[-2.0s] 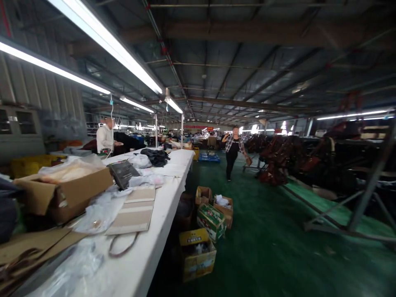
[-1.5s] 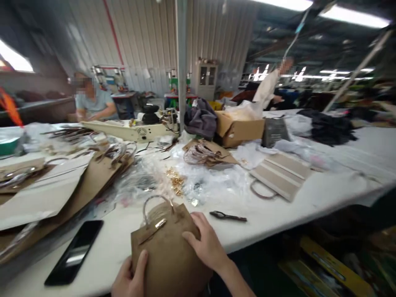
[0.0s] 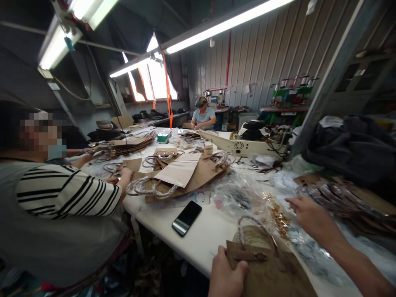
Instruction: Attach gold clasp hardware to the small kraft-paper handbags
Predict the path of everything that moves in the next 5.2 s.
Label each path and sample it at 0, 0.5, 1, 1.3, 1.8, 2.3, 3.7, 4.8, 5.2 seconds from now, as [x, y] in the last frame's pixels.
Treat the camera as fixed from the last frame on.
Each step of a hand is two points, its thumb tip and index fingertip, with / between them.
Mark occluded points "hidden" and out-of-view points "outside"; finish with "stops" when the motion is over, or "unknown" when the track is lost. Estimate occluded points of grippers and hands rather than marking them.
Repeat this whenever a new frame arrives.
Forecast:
small kraft-paper handbag with handle: [269, 274] outside outside outside outside outside outside outside outside
gold clasp: hidden [279, 282] [285, 271] [296, 275] [281, 267] [274, 268] [269, 270] [272, 271] [267, 274]
left hand: [244, 267]/[236, 259] [246, 262]/[236, 256] [249, 263]/[249, 255] [249, 257]/[239, 254] [250, 260]/[252, 262] [250, 261]/[250, 261] [249, 262]/[249, 263] [254, 262]/[250, 260] [256, 268]/[246, 267]

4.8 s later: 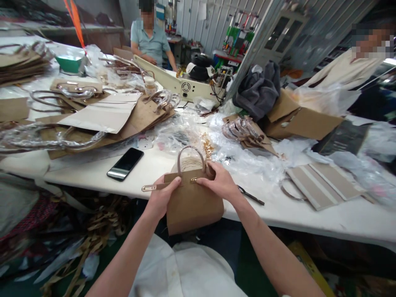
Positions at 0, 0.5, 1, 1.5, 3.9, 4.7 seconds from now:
gold clasp: [194, 180] [190, 183] [186, 182] stops
left hand: [180, 178]/[179, 178] [182, 181]/[176, 184] [178, 181]/[173, 184] [175, 180]/[172, 183] [175, 177]/[170, 179] unknown
right hand: [198, 179]/[204, 162] [192, 181]/[201, 176] [209, 169]/[212, 161] [215, 147]/[211, 148] [206, 154]/[201, 139] [220, 158]/[218, 152]

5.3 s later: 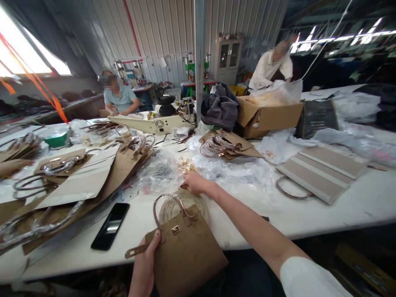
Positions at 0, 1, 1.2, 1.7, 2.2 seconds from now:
right hand: [185, 186]/[182, 189] [197, 185]/[194, 187] [197, 186]/[192, 185] [183, 192]/[179, 173] [169, 170]/[164, 168]

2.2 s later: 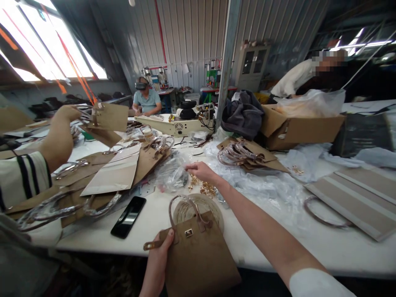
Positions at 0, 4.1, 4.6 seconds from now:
small white packet: hidden [341, 219] [346, 233]
right hand: [188, 172]/[183, 169] [352, 218]/[331, 216] [362, 228]/[338, 228]

